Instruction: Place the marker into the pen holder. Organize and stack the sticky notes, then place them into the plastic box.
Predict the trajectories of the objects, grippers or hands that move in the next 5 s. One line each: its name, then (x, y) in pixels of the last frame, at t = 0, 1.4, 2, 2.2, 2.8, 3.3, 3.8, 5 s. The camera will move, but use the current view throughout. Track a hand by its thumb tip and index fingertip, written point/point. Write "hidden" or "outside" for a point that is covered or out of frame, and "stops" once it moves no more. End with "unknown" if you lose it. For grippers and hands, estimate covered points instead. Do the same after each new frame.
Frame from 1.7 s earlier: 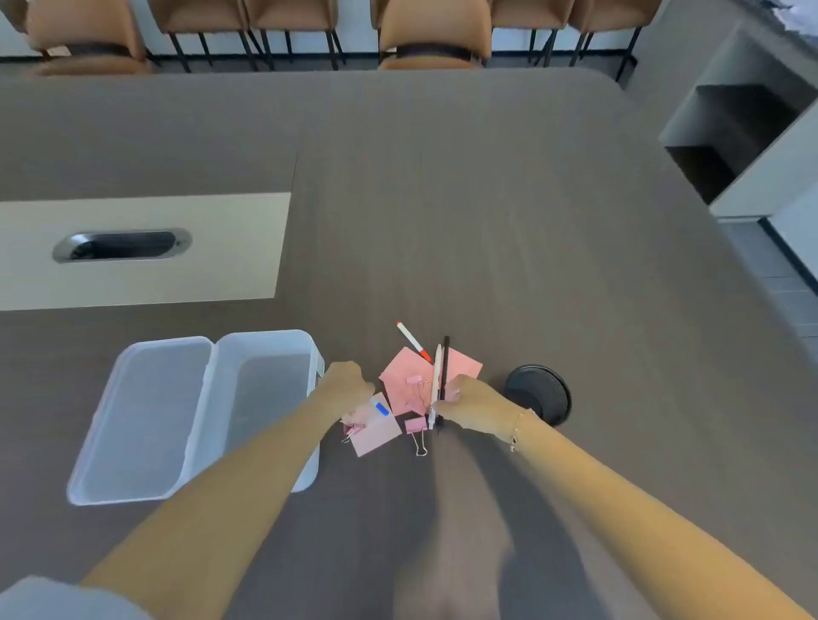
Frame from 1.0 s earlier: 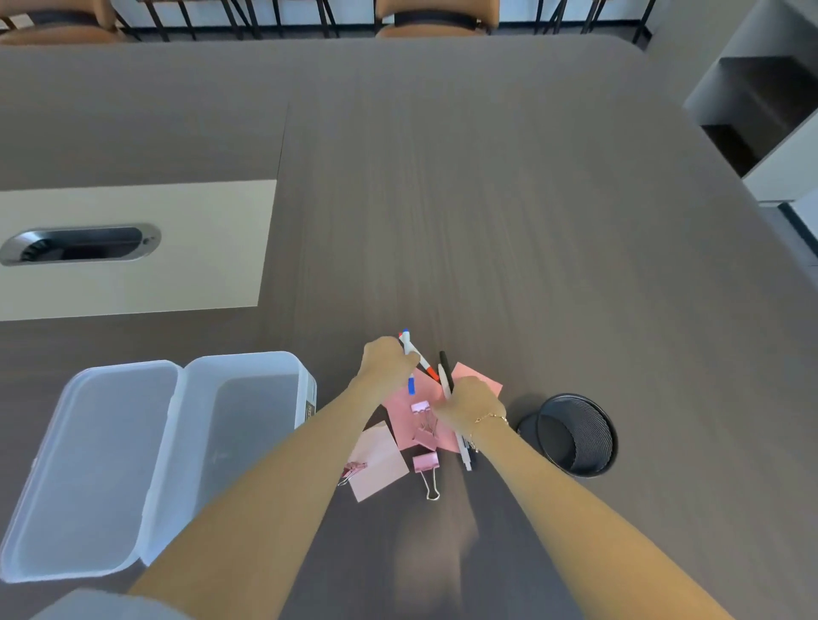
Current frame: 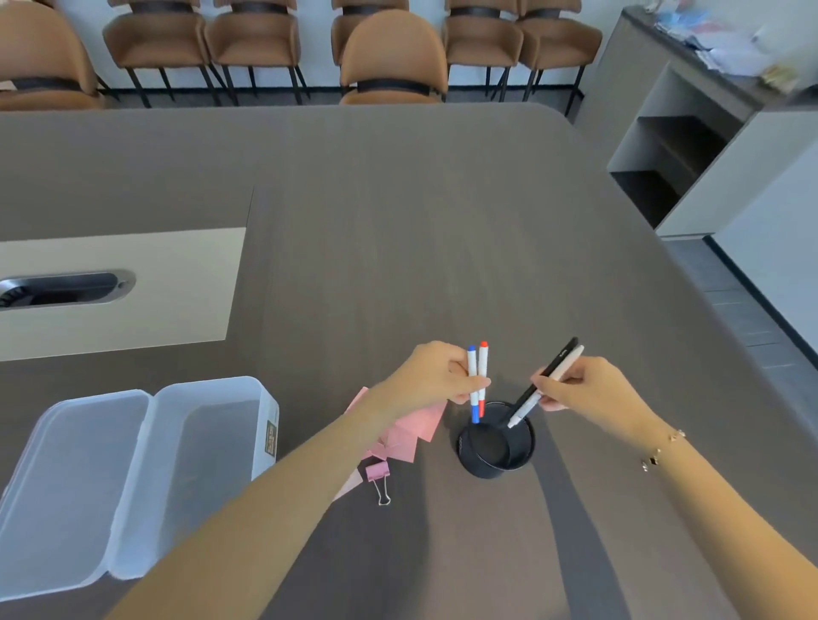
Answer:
white markers with blue and red caps: (478, 381) (497, 431) stops
black and white pens: (546, 382) (492, 412) stops
pale pink sticky notes: (349, 483) (335, 474) (335, 416) (350, 411) (355, 402) (341, 390) (343, 396) (326, 430)
pink sticky notes: (423, 419) (408, 424) (407, 433) (407, 432) (405, 424) (401, 418) (397, 408) (397, 394)
pink sticky notes: (394, 440) (394, 440) (394, 440) (394, 440) (394, 440) (353, 419) (349, 420) (342, 432)
left hand: (484, 382)/(476, 385) (332, 476)/(318, 463) (340, 417)/(332, 406) (354, 406)/(344, 389) (358, 397)/(351, 398) (345, 386)/(347, 387) (347, 393)/(340, 378) (333, 440)/(328, 413)
right hand: (537, 379)/(536, 392) (412, 414)/(426, 382) (403, 438)/(414, 421) (409, 436)/(423, 414) (399, 420)/(402, 416) (388, 410)/(391, 402) (389, 403)/(393, 393) (404, 393)/(397, 378)

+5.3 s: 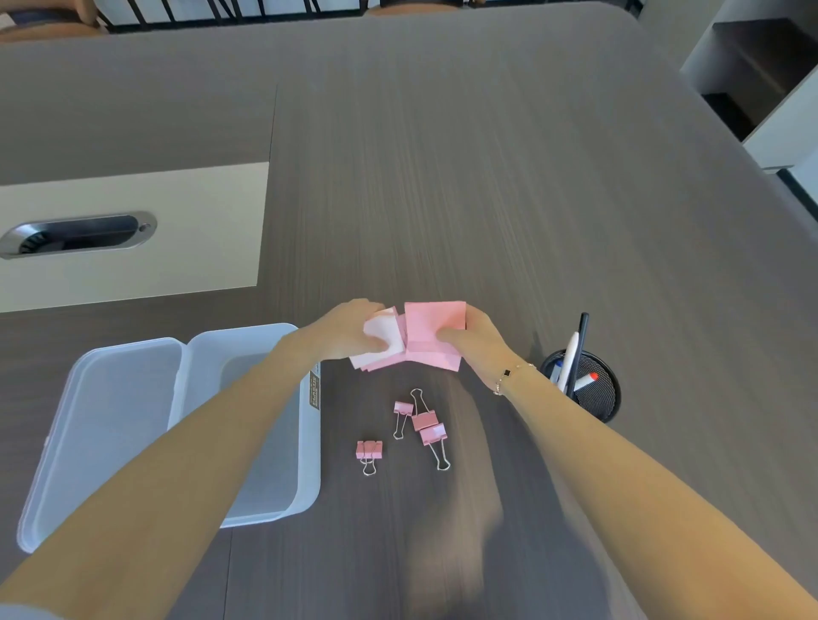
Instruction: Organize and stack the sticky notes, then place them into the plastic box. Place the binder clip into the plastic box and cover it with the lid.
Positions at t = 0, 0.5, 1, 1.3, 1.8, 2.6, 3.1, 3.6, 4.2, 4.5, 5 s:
pale pink sticky notes: (378, 339) (384, 334) (389, 334) (391, 325) (415, 323) (421, 320) hidden hidden hidden hidden hidden
pink sticky notes: (433, 334) (428, 350) (414, 345) (417, 340) (416, 336) (423, 335) (267, 332) (281, 376) stops
pink sticky notes: (394, 348) (413, 329) (404, 334) (408, 322) (421, 327) (420, 328) hidden hidden hidden hidden hidden
large pink binder clip: (433, 436) (433, 436) (433, 436) (433, 436) (433, 436) (433, 436) (433, 436) (433, 436) (435, 434) (462, 424) hidden
left hand: (383, 344)/(385, 326) (372, 333)/(384, 328) (398, 335)/(384, 349) (375, 329)/(375, 307) (396, 334)/(396, 326) (401, 338)/(399, 337) (242, 336)/(240, 341) (256, 383)/(249, 404) (379, 471)/(376, 421) (367, 442)/(360, 432) (406, 419)/(399, 402)
right hand: (444, 337)/(432, 314) (444, 351)/(433, 351) (432, 343)/(427, 327) (434, 342)/(441, 346) (439, 335)/(438, 330) (447, 330)/(443, 326) (398, 305)/(390, 306) (441, 387)/(425, 392) (423, 444)/(446, 419) (461, 429)/(470, 417) (443, 430)/(453, 405)

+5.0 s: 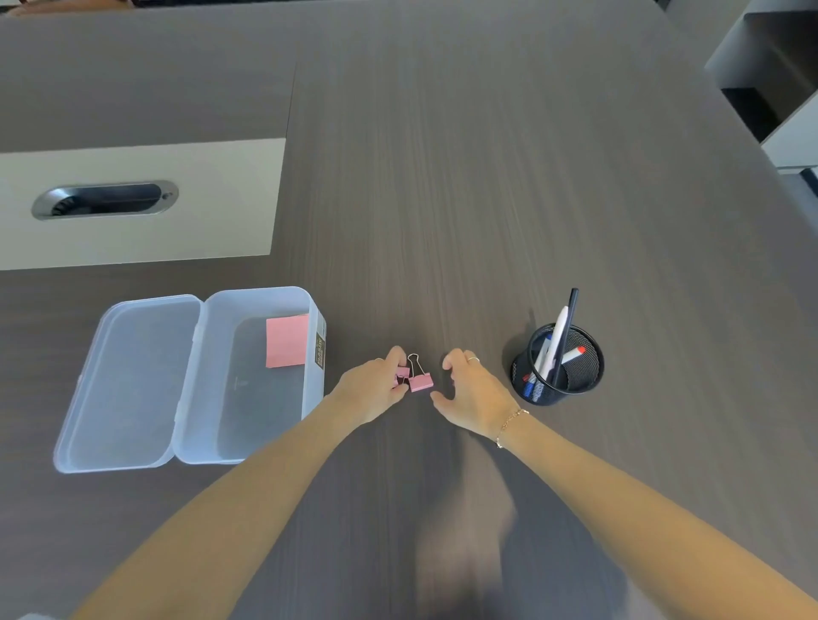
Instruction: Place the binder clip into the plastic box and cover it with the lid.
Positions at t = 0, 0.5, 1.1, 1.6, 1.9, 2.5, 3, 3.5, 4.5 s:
pink binder clip: (421, 381) (429, 374) (327, 314) (247, 353) (268, 388) (272, 389) (272, 389) hidden hidden
small pink binder clip: (403, 373) (380, 375) (247, 399) (266, 418) (266, 418) (266, 418) (266, 418) hidden hidden
clear plastic box with hinged lid: (192, 378) (192, 378) (192, 378) (192, 378) (192, 378) (190, 379) (178, 373) (242, 376) (252, 378)
left hand: (403, 382)/(398, 368) (385, 370)/(374, 375) (261, 396)/(263, 400) (205, 372)/(233, 373) (112, 351)/(115, 321) (27, 357)/(76, 381) (95, 322)/(147, 345) (223, 373)/(227, 364) (224, 377)/(221, 370)
right hand: (437, 393)/(448, 372) (432, 377)/(437, 372) (323, 319)/(324, 307) (265, 360)/(263, 363) (278, 389)/(279, 384) (292, 356)/(322, 334) (301, 327)/(305, 350) (276, 355)/(286, 361) (290, 372)/(294, 362)

